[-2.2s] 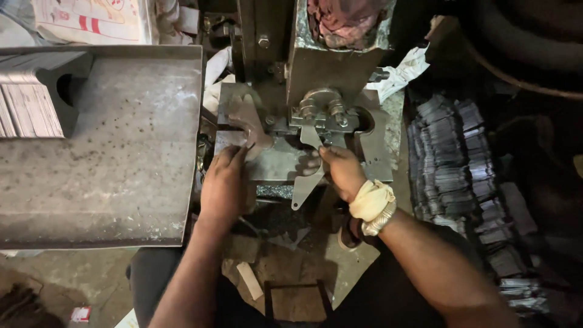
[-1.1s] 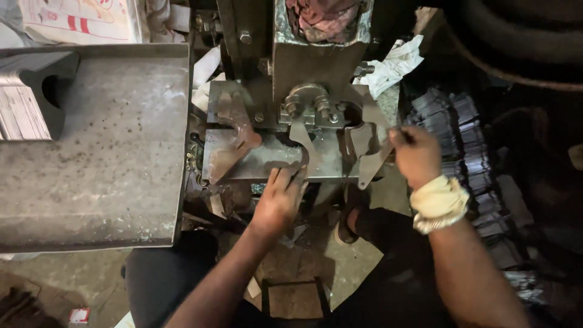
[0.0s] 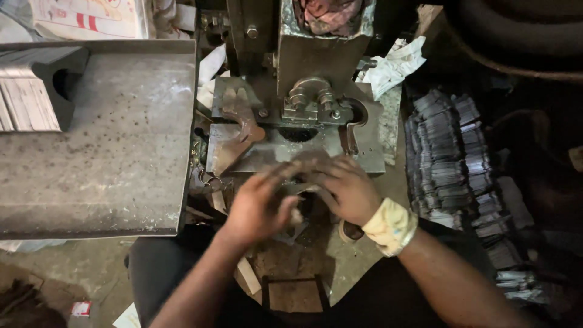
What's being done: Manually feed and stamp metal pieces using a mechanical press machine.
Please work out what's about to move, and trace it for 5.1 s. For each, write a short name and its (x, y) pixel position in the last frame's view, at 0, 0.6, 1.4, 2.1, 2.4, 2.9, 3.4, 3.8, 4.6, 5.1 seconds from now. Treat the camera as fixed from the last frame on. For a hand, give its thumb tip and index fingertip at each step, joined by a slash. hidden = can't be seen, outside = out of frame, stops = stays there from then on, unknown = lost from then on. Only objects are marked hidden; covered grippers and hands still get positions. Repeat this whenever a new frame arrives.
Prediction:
curved flat metal plate: (305, 170) (306, 156) (368, 144) (369, 117) (369, 117) (369, 117) (369, 117) (369, 117) hidden hidden
curved flat metal plate: (248, 131) (244, 127) (309, 149) (312, 149) (308, 148) (308, 164) (308, 156) (322, 162) (371, 116) (366, 117)
curved flat metal plate: hidden hidden (247, 131) (247, 131) (247, 131) (247, 131) (250, 128) (305, 154) (310, 149) (306, 150)
left hand: (290, 193)/(292, 162) (233, 157)/(234, 138) (301, 182)/(303, 162) (301, 181)/(305, 158) (301, 187)/(303, 170) (239, 165)/(233, 138) (242, 159)/(243, 139) (286, 186)/(292, 170) (296, 186)/(301, 162) (295, 186)/(298, 167)
right hand: (317, 187)/(309, 170) (310, 139)/(302, 148) (373, 142)/(375, 138) (360, 122)/(362, 117) (313, 178)/(301, 151) (315, 149)/(305, 159) (312, 139)/(303, 147) (330, 154)/(330, 153) (371, 100)/(375, 93) (312, 179)/(297, 154)

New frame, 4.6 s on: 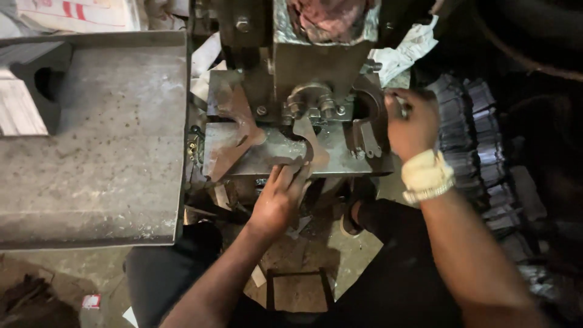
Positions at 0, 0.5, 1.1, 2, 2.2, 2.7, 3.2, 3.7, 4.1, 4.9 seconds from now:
curved flat metal plate: (315, 155) (310, 158) (309, 159) (360, 150) (385, 119) (380, 126) (380, 126) (380, 126) (380, 126) hidden
curved flat metal plate: (248, 134) (248, 134) (245, 134) (309, 154) (309, 156) (313, 156) (299, 183) (308, 163) (313, 166) (386, 115)
curved flat metal plate: hidden hidden hidden (242, 135) (242, 135) (242, 135) (242, 135) (245, 133) (253, 141) (311, 152)
left hand: (300, 193)/(306, 168) (298, 196)/(302, 175) (232, 167)/(231, 143) (301, 183)/(302, 164) (294, 189)/(300, 168) (300, 188)/(305, 169) (288, 201)/(285, 170) (230, 169)/(235, 144) (245, 176)/(248, 152) (295, 187)/(303, 163)
right hand: (382, 101)/(386, 94) (317, 187)/(300, 161) (315, 141)/(306, 148) (368, 148)/(368, 146) (395, 110)/(395, 112) (373, 124)/(377, 117) (313, 195)/(305, 179) (311, 139)/(307, 150) (315, 143)/(308, 153) (396, 102)/(394, 100)

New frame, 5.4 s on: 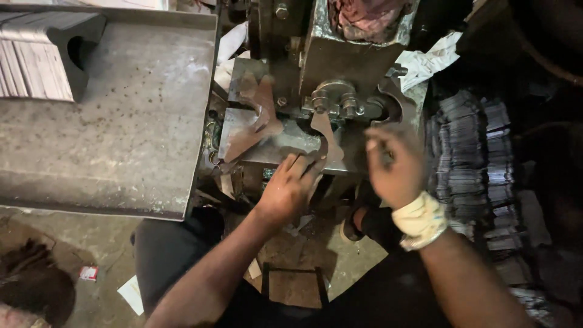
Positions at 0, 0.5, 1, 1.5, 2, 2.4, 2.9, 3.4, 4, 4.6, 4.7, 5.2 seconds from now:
curved flat metal plate: (330, 150) (319, 175) (331, 148) (328, 151) (417, 144) (405, 117) (412, 121) (412, 121) (412, 121) hidden hidden hidden
curved flat metal plate: (266, 123) (266, 123) (266, 123) (277, 123) (330, 151) (335, 142) (337, 150) (336, 163) (331, 154) (422, 133) (420, 121) (409, 117)
curved flat metal plate: hidden hidden hidden hidden (269, 120) (269, 120) (269, 120) (269, 120) (288, 130) (335, 142) stops
left hand: (313, 182)/(323, 157) (292, 185)/(295, 154) (256, 151)/(260, 126) (265, 159)/(275, 134) (313, 183)/(324, 159) (312, 179)/(327, 151) (324, 182)/(331, 162) (260, 152)/(262, 128) (277, 167)/(286, 146) (320, 174)/(327, 152) (314, 178)/(325, 154) (315, 184)/(325, 162)
right hand: (370, 143)/(370, 130) (337, 184)/(330, 172) (338, 135)/(329, 144) (337, 137)/(329, 141) (427, 140)/(426, 140) (409, 95)/(411, 92) (346, 175)/(336, 147) (345, 149)/(335, 157) (337, 136)/(326, 142) (431, 126)/(430, 126) (431, 109)/(432, 109) (405, 114)/(408, 108)

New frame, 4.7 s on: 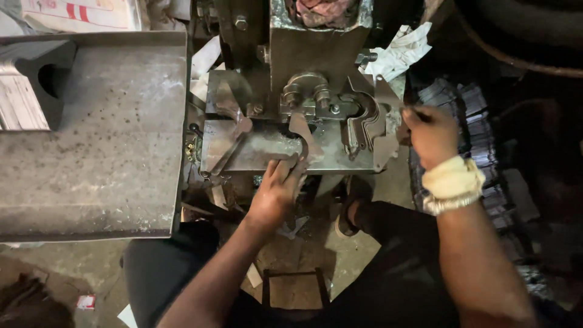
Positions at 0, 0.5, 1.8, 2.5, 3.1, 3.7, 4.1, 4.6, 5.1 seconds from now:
curved flat metal plate: (393, 123) (377, 121) (377, 121) (377, 121) (377, 121) (377, 121) (377, 121) (377, 121) hidden
curved flat metal plate: (310, 149) (312, 152) (313, 159) (362, 165) (401, 123) (399, 127) (400, 126) (396, 132) (399, 133)
curved flat metal plate: (237, 125) (237, 125) (237, 125) (237, 125) (237, 125) (222, 112) (263, 137) (303, 163) (307, 161)
left hand: (295, 186)/(303, 162) (295, 192)/(304, 169) (203, 155)/(219, 157) (242, 146)/(232, 129) (242, 150)/(235, 133) (222, 133)/(220, 119) (256, 163)/(257, 151) (287, 204)/(294, 177) (294, 203)/(304, 181)
right hand: (403, 111)/(404, 111) (376, 118)/(378, 112) (318, 142)/(310, 152) (369, 153)/(364, 154) (414, 117)/(408, 119) (413, 122)/(410, 124) (413, 122)/(409, 123) (407, 125)/(404, 128) (408, 123)/(404, 122)

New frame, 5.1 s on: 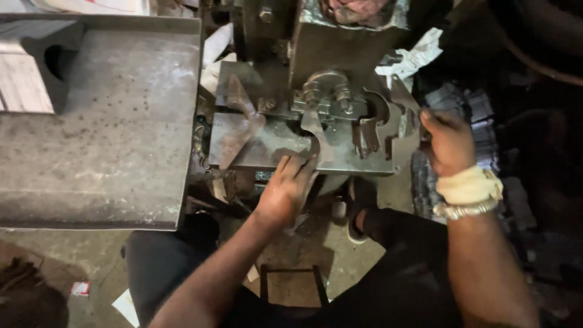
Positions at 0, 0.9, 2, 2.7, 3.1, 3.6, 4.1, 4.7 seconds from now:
curved flat metal plate: (413, 124) (393, 118) (393, 118) (393, 118) (393, 118) hidden hidden hidden
curved flat metal plate: (322, 149) (324, 150) (313, 166) (322, 151) (322, 149) (412, 132) (393, 113) (391, 113)
curved flat metal plate: (249, 119) (249, 119) (249, 119) (255, 115) (256, 116) (321, 143) (321, 141) (314, 169)
left hand: (304, 192)/(315, 170) (315, 178)/(315, 160) (304, 177)/(303, 160) (250, 140)/(247, 127) (240, 142)/(244, 125) (313, 175)/(317, 154) (311, 173)/(316, 150) (302, 188)/(302, 162)
right hand: (423, 114)/(419, 112) (344, 151)/(343, 141) (330, 178)/(323, 165) (328, 134)/(321, 140) (329, 135)/(322, 140) (420, 126)/(415, 127) (396, 98)/(400, 92) (330, 188)/(320, 172)

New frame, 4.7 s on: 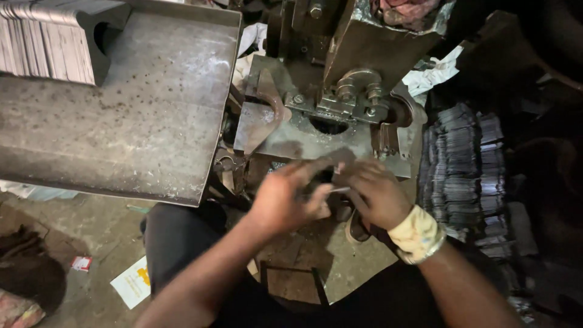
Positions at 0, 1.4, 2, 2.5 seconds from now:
curved flat metal plate: (335, 169) (382, 173) (455, 126) (437, 125)
left hand: (324, 186)/(326, 161) (279, 140)/(269, 125) (273, 133)/(266, 123) (273, 132)/(265, 117)
right hand: (348, 189)/(340, 172) (390, 167)/(384, 169) (465, 124)/(461, 126) (451, 116)/(446, 115)

